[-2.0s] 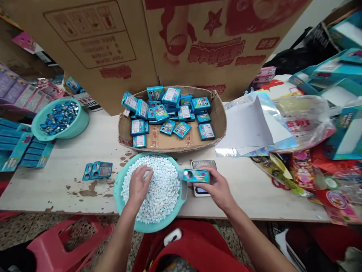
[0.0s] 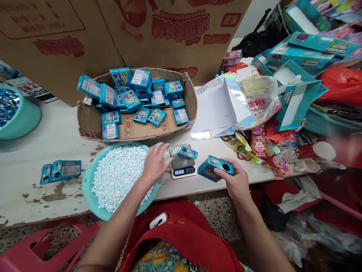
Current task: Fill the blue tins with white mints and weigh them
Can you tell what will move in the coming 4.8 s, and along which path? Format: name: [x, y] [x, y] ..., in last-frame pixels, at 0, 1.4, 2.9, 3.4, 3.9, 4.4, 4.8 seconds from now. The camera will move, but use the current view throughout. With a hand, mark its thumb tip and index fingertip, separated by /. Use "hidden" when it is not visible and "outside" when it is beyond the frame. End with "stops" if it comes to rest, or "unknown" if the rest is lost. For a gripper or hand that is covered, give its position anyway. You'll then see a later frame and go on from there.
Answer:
blue mint tin: [187, 153] hidden [52, 191] stops
blue mint tin: [216, 168] [197, 152] [127, 184] [127, 181] [125, 176] [126, 176] [131, 173]
right hand: [215, 169]/[220, 160] [211, 143]/[191, 137] [118, 194]/[117, 183] [117, 191]/[117, 178] [115, 188]/[114, 176] [115, 185]/[114, 172] [118, 184]/[122, 171]

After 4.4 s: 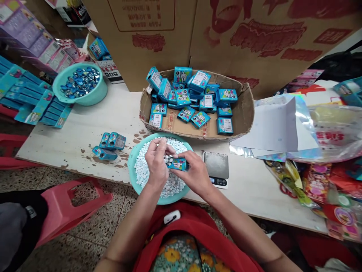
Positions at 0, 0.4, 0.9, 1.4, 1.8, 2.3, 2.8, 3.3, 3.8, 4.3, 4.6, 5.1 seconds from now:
blue mint tin: [178, 163] [187, 163] [190, 165] [173, 165] [173, 163] [173, 164] [174, 162] [187, 160] [223, 162] stops
left hand: [165, 139]/[167, 142] [155, 140]/[160, 140] [171, 150]/[168, 153] [152, 144]/[154, 150] [152, 141]/[157, 151] [154, 141]/[156, 148] [158, 137]/[163, 150] [160, 139]/[162, 149] [173, 155]/[168, 152] stops
right hand: [172, 167]/[175, 156] [181, 168]/[186, 157] [185, 169]/[190, 159] [166, 172]/[170, 161] [167, 170]/[170, 159] [168, 170]/[172, 160] [170, 167]/[173, 158] [186, 167]/[190, 155] [226, 166]/[230, 159] [253, 172]/[254, 168] [256, 178]/[257, 176] [253, 178]/[253, 176]

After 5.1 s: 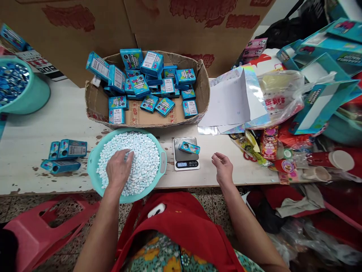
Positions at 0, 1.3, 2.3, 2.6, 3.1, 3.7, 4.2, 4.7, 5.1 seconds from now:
blue mint tin: [189, 148] [156, 149] [79, 137] [63, 126] [65, 129] stops
blue mint tin: [165, 107] [165, 107] [165, 107] [162, 110] [164, 109] [154, 149] [133, 166] [131, 162] [129, 161]
left hand: [132, 153]/[131, 151] [130, 143]/[136, 141] [70, 140]/[56, 129] [58, 128]/[53, 124] [94, 152]/[96, 145] [127, 149]/[125, 150] [83, 158]/[89, 161] [75, 152]/[84, 156] [75, 149]/[89, 158]
right hand: [214, 156]/[216, 154] [151, 156]/[154, 146] [135, 107]/[136, 98] [159, 118]/[154, 109] [155, 115]/[155, 104] [138, 157]/[144, 147] [121, 177]/[119, 167] [117, 175]/[115, 163] [119, 173]/[115, 161]

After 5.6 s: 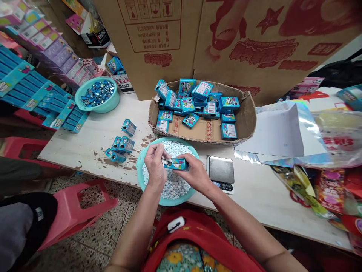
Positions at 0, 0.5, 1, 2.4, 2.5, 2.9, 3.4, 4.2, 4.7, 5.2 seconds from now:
blue mint tin: [176, 164] [190, 164] [190, 163] [177, 167] [177, 167] [175, 165] [179, 165] [230, 168] stops
blue mint tin: [190, 120] [190, 120] [190, 120] [190, 120] [190, 120] [190, 120] [190, 120] [190, 120] [190, 120] [196, 125]
left hand: [163, 145]/[164, 150] [166, 144]/[166, 144] [173, 151]/[171, 155] [164, 145]/[165, 149] [165, 146]/[165, 149] [165, 144]/[164, 148] [168, 145]/[170, 149] [193, 115]/[187, 109] unknown
right hand: [175, 170]/[176, 160] [189, 171]/[192, 159] [189, 168]/[192, 159] [175, 170]/[178, 161] [174, 171]/[176, 162] [175, 171]/[176, 162] [177, 171]/[181, 161] [231, 169]/[236, 164] [269, 179]/[272, 177] [257, 170]/[259, 166]

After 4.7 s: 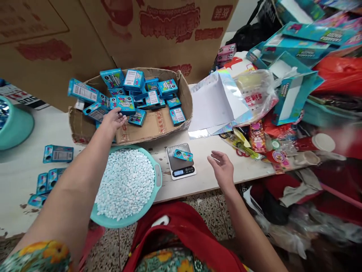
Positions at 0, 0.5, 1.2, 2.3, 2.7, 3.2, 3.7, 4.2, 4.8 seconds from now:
blue mint tin: [183, 155] [183, 155] [183, 155] [137, 181] [132, 179] [179, 155] [184, 153] stops
blue mint tin: [136, 117] [144, 121] [155, 127] [153, 129] [153, 129] [153, 129] [151, 124] [156, 179] [191, 203]
right hand: [209, 156]/[213, 151] [195, 154]/[197, 148] [212, 155]/[212, 152] [122, 196]/[124, 182] [120, 191]/[119, 178] [175, 158]/[177, 150] [190, 156]/[196, 144] [143, 204]/[158, 157] [182, 212]/[189, 184]

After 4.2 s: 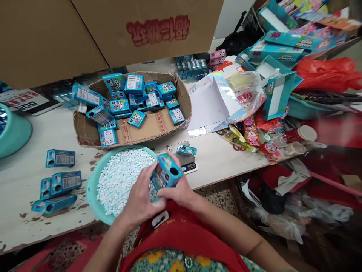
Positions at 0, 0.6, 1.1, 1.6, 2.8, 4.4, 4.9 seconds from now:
blue mint tin: [187, 150] [187, 150] [188, 150] [167, 167] [141, 176] hidden outside
blue mint tin: [166, 172] [198, 193] [215, 161] [210, 166] [210, 166] [210, 166] [200, 163]
left hand: [161, 192]/[155, 162] [170, 158]/[173, 154] [188, 154]/[188, 146] [159, 168]/[160, 159] [96, 179]/[100, 176] unknown
right hand: [160, 191]/[168, 151] [191, 202]/[195, 177] [211, 161]/[221, 157] [169, 176]/[172, 163] [139, 186]/[141, 175] [223, 166]/[212, 158] unknown

